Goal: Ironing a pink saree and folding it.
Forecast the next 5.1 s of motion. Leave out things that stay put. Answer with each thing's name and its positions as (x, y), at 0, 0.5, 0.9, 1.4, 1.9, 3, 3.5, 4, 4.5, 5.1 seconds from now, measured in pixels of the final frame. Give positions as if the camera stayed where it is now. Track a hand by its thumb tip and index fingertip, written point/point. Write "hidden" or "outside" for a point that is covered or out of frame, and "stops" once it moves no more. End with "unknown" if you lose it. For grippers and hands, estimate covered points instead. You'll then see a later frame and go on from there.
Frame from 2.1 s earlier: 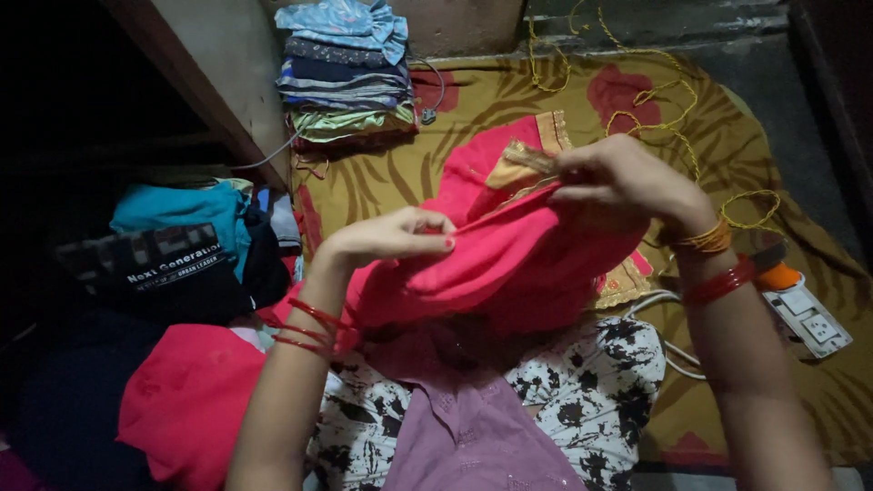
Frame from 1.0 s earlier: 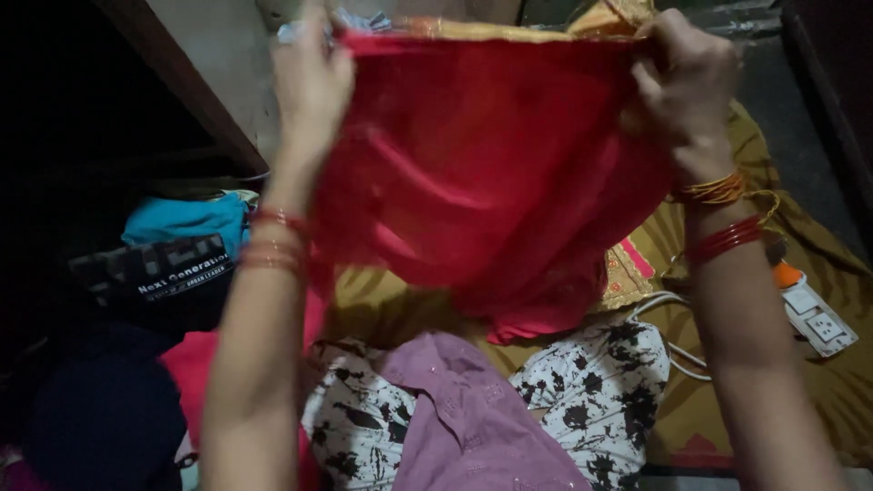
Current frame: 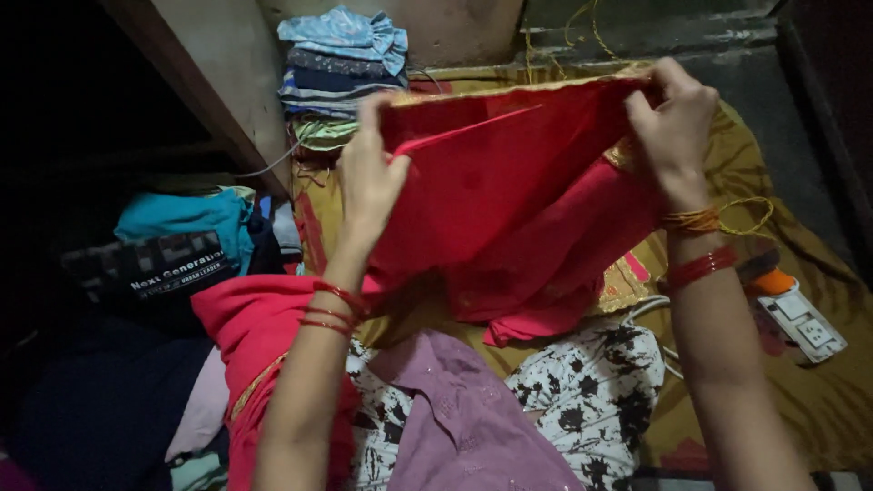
pink saree with gold border: (505, 211) (519, 233) (501, 216) (499, 259) (489, 247) (481, 270) (520, 238) (538, 215) (548, 215) (522, 183)
left hand: (409, 167)/(395, 129) (410, 211)/(416, 197) (393, 193)/(396, 174) (397, 210)/(409, 192) (413, 234)/(408, 229) (492, 224)/(485, 205) (471, 249)/(460, 252) (501, 289)/(482, 269) (497, 275)/(497, 272) (271, 66)/(274, 48)
right hand: (646, 95)/(637, 97) (635, 104)/(630, 105) (636, 112)/(631, 112) (591, 164)/(590, 152) (608, 161)/(611, 159) (506, 239)/(501, 218) (603, 115)/(594, 110) (707, 21)/(704, 29) (728, 17)/(753, 11) (817, 56)/(825, 41)

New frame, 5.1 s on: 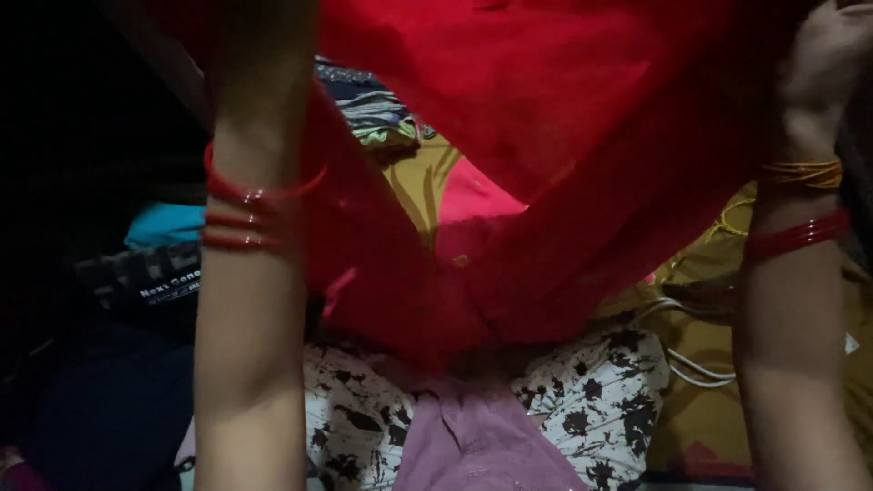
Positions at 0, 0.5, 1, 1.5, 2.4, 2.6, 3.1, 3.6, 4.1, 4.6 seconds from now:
pink saree with gold border: (525, 177) (540, 209) (543, 221) (525, 225) (535, 223) (528, 221) (531, 211) (531, 208) (537, 211) (529, 226)
left hand: (276, 58)/(279, 41) (401, 225)/(405, 212) (455, 321)/(453, 309) (367, 195)/(367, 179) (473, 269)/(468, 243) (483, 266)/(484, 235) (535, 265)/(499, 267) (536, 271)/(497, 277) (463, 249)/(462, 249) (388, 245)/(402, 231)
right hand: (824, 50)/(833, 34) (728, 59)/(710, 54) (761, 38)/(759, 44) (746, 92)/(731, 84) (689, 99)/(675, 97) (685, 91)/(671, 87) (656, 74)/(641, 70) (674, 57)/(660, 60) (727, 70)/(712, 71) (674, 122)/(669, 123)

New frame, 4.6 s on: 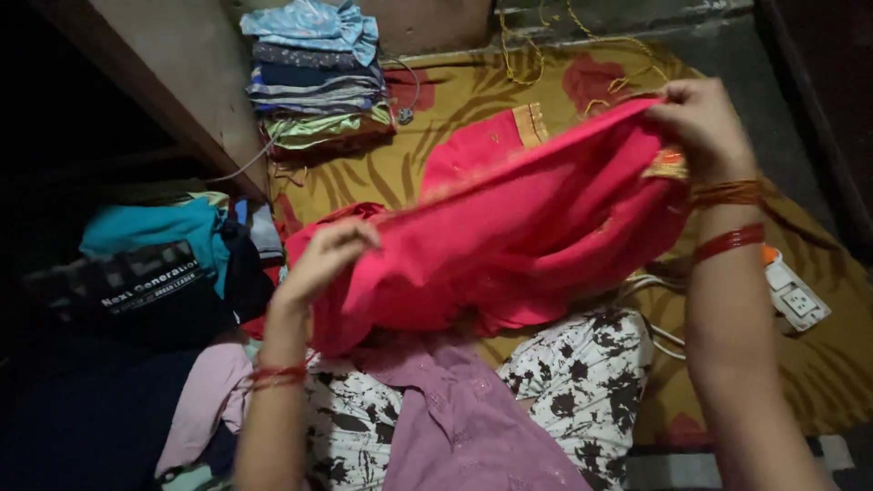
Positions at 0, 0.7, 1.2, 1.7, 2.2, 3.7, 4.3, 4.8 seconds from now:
pink saree with gold border: (505, 225) (475, 247) (474, 234) (486, 227) (488, 222) (483, 227) (462, 229) (464, 241)
left hand: (363, 249)/(376, 235) (491, 260)/(466, 175) (485, 245)/(487, 209) (487, 266)/(471, 233) (482, 291)/(475, 290) (445, 288)/(443, 286) (495, 262)/(488, 241) (501, 239)/(485, 220)
right hand: (643, 116)/(639, 117) (487, 228)/(510, 191) (537, 168)/(544, 145) (590, 121)/(595, 105) (606, 109)/(612, 91) (624, 106)/(634, 94) (539, 166)/(533, 154) (500, 255)/(487, 224)

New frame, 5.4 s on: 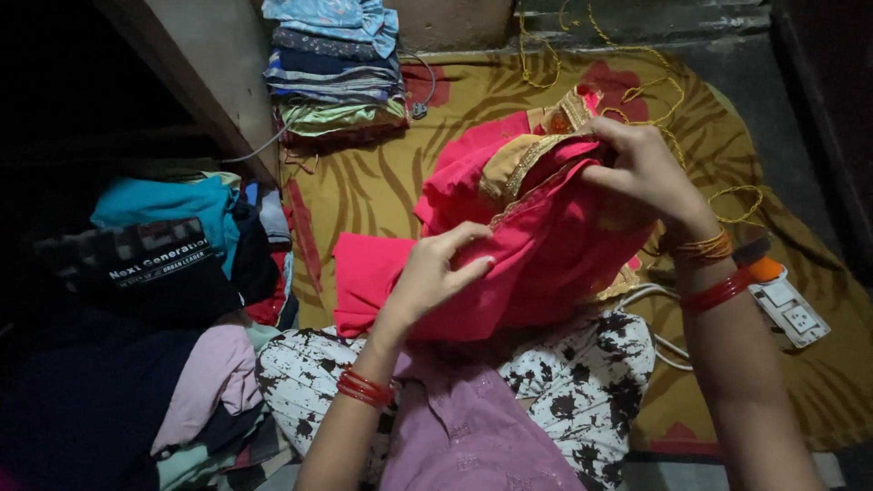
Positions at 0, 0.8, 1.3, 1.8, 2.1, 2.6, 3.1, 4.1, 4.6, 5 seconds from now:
pink saree with gold border: (511, 239) (542, 194) (558, 188) (552, 201) (544, 199) (547, 207) (524, 167) (490, 212) (473, 211) (507, 218)
left hand: (490, 263)/(487, 231) (494, 307)/(479, 304) (427, 228)/(423, 220) (507, 304)/(504, 302) (532, 328)/(533, 318) (521, 327)/(518, 322) (349, 145)/(355, 126) (529, 250)/(523, 246) (516, 240)/(500, 222) (479, 278)/(467, 264)
right hand: (581, 175)/(576, 142) (716, 53)/outside (735, 47)/(738, 13) (748, 52)/(752, 12) (745, 61)/(747, 20) (747, 71)/(747, 39) (753, 91)/(775, 50) (542, 234)/(522, 196) (521, 277)/(508, 253) (603, 166)/(604, 155)

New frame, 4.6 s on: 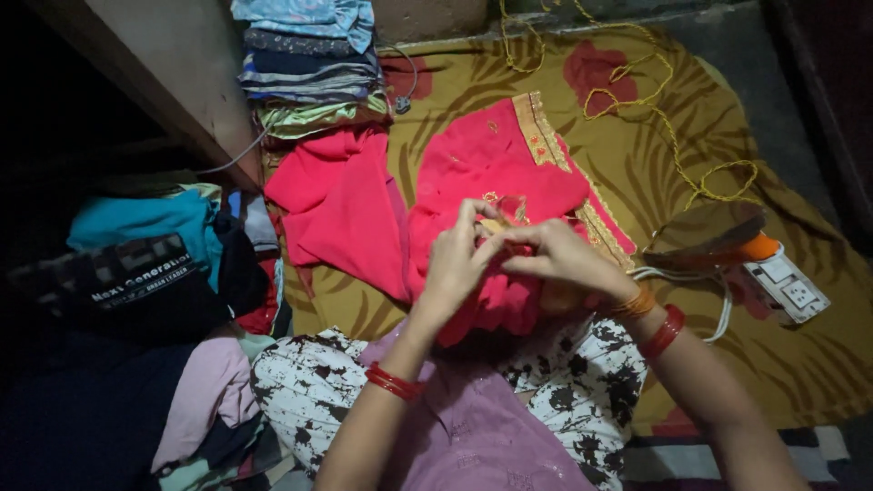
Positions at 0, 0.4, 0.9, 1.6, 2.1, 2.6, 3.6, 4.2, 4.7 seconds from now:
pink saree with gold border: (457, 205) (492, 210) (531, 201) (508, 202) (480, 238) (472, 260) (540, 198) (458, 157) (470, 225)
left hand: (501, 232)/(485, 214) (465, 273)/(453, 259) (456, 341)/(448, 329) (392, 160)/(380, 157) (406, 173)/(400, 174) (507, 204)/(504, 194) (395, 287)/(389, 279) (166, 147)/(146, 113) (348, 360)/(344, 343)
right hand: (508, 269)/(495, 245) (587, 151)/(588, 139) (736, 19)/outside (712, 83)/(699, 68) (596, 157)/(595, 150) (514, 222)/(505, 204) (751, 28)/(746, 22) (766, 36)/(747, 46) (702, 171)/(692, 169)

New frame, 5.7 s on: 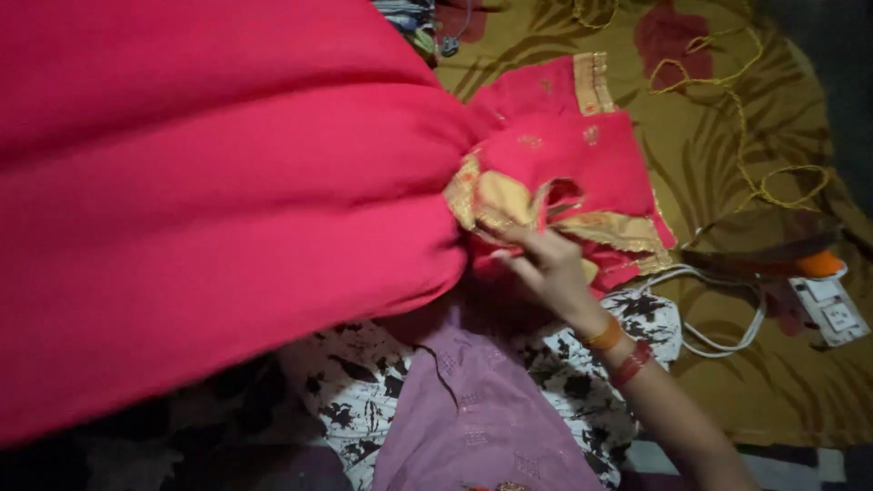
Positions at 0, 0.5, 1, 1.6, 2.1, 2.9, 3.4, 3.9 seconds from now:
pink saree with gold border: (327, 191) (359, 215) (424, 210) (429, 214) (425, 207) (425, 210) (430, 202) (489, 142)
right hand: (499, 254)/(509, 234) (621, 224)/(623, 214) (776, 231)/(776, 235) (779, 196)/(778, 204) (746, 200)/(743, 196) (730, 212)/(728, 215) (724, 224)/(724, 224) (743, 169)/(761, 163)

